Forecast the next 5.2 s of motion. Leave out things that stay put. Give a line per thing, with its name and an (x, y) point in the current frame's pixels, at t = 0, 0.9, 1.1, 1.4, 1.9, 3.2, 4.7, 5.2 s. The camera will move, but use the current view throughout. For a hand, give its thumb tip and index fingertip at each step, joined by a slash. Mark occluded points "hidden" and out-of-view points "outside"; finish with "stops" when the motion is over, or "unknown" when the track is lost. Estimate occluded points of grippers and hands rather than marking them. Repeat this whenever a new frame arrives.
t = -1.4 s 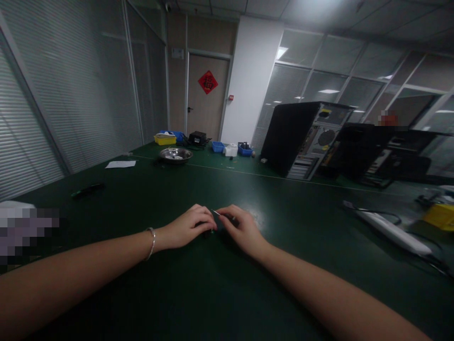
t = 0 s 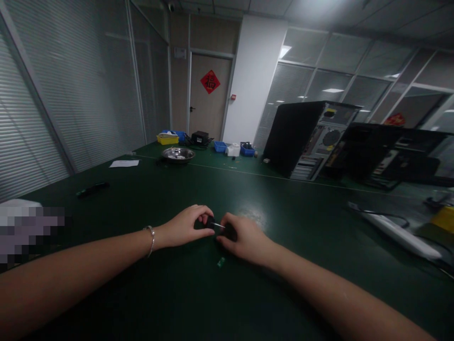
thin metal precision screwdriver: (223, 226) (218, 218) (224, 219) (222, 220) (219, 219) (223, 226) (223, 222) (225, 216)
small black plastic housing: (210, 222) (207, 211) (211, 217) (211, 220) (212, 221) (217, 225) (216, 221) (215, 214)
left hand: (214, 233)/(215, 221) (208, 222)/(213, 206) (211, 229)/(217, 211) (211, 233)/(217, 214) (213, 234)/(220, 215) (217, 231)/(223, 223) (216, 226)/(222, 221) (213, 216)/(222, 212)
right hand: (221, 241)/(222, 231) (217, 236)/(217, 225) (221, 229)/(223, 219) (219, 231)/(220, 222) (220, 232)/(219, 223) (218, 234)/(220, 228) (221, 226)/(221, 225) (226, 219)/(220, 214)

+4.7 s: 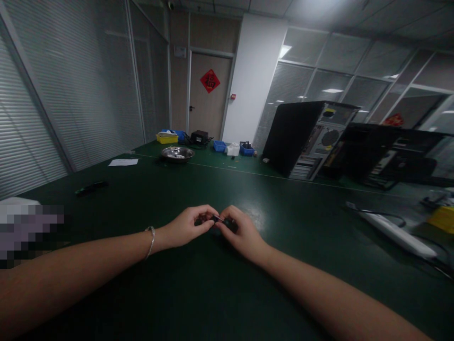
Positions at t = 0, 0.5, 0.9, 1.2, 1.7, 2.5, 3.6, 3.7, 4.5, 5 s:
small black plastic housing: (215, 220) (214, 213) (213, 215) (211, 213) (211, 214) (211, 215) (213, 209) (212, 211) (211, 214) (215, 216)
left hand: (216, 224)/(221, 220) (212, 215)/(221, 211) (213, 212)/(219, 211) (213, 217)/(218, 210) (214, 221)/(219, 211) (214, 220)/(218, 211) (213, 218)/(217, 208) (213, 217)/(219, 207) (211, 218)/(217, 213) (213, 218)/(219, 212)
right hand: (220, 225)/(220, 224) (225, 218)/(219, 213) stops

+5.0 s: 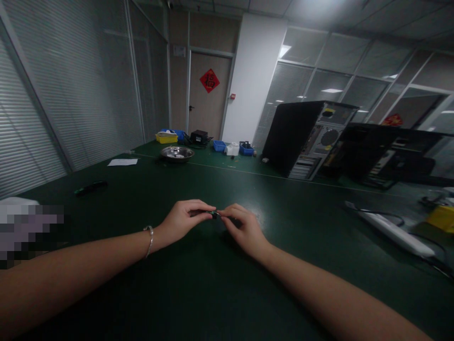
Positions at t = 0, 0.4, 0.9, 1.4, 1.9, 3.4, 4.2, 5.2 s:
small black plastic housing: (214, 215) (211, 212) (211, 233) hidden hidden hidden hidden hidden
small black plastic housing: hidden hidden hidden (204, 226) (208, 224) (212, 219) (212, 218) (212, 215)
left hand: (212, 217)/(217, 211) (209, 211)/(215, 209) (214, 229)/(223, 234) (217, 239)/(210, 225) (213, 241)/(215, 223) (212, 232)/(216, 213) (214, 226)/(219, 211) (210, 215)/(217, 210)
right hand: (224, 219)/(217, 215) (225, 215)/(218, 213) (222, 218)/(216, 217) (224, 238)/(216, 222) (220, 237)/(215, 215) (218, 226)/(219, 205) (221, 219)/(220, 205) (224, 219)/(219, 211)

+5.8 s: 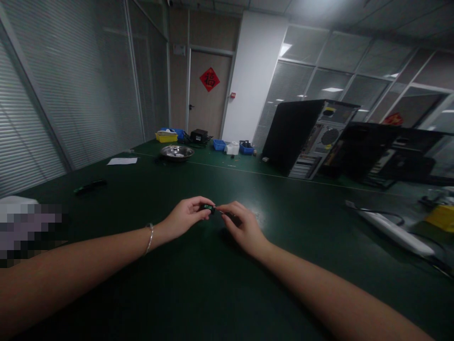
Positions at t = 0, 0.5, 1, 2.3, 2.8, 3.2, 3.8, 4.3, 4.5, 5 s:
small black plastic housing: (209, 209) (210, 211) (211, 211) (210, 211) (212, 212) (209, 212) (213, 226) hidden hidden hidden
left hand: (211, 213)/(216, 206) (212, 216)/(217, 208) (213, 215)/(217, 206) (212, 216)/(213, 206) (213, 216)/(213, 207) (211, 214)/(214, 207) (216, 231)/(224, 231) (216, 228)/(226, 226) (215, 222)/(220, 219) (214, 235)/(216, 220)
right hand: (226, 217)/(216, 210) (225, 219)/(216, 212) (225, 218)/(216, 211) (226, 219)/(217, 213) (224, 218)/(217, 213) (226, 216)/(219, 211) (224, 216)/(218, 214) (224, 217)/(217, 213) (225, 223)/(219, 213) (222, 234)/(218, 219)

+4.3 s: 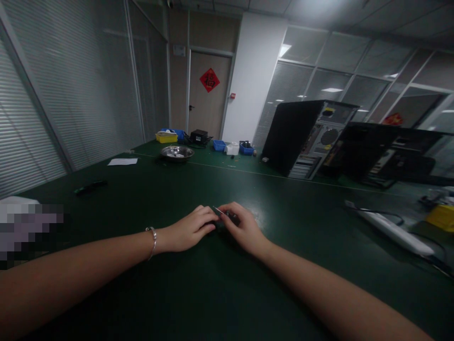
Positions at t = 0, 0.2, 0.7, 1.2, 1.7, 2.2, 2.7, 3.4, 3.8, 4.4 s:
small black plastic housing: hidden hidden (210, 221) (212, 216) (212, 219) (214, 219) (212, 215) (214, 211) (211, 210) (210, 211)
tiny green circuit board: hidden hidden hidden (219, 215) (216, 219) (216, 219) (213, 214) (214, 210) (211, 209) (209, 209)
left hand: (216, 228)/(226, 226) (215, 222)/(220, 219) (214, 235)/(216, 220) (214, 229)/(216, 213) (215, 233)/(218, 217) (216, 221)/(221, 213) (213, 222)/(218, 211) (212, 214)/(219, 206) (209, 206)/(216, 206) (212, 215)/(218, 210)
right hand: (224, 216)/(217, 213) (225, 223)/(219, 213) (222, 234)/(218, 219) (222, 221)/(224, 209) (219, 227)/(218, 214) (218, 224)/(219, 210) (223, 220)/(219, 212) stops

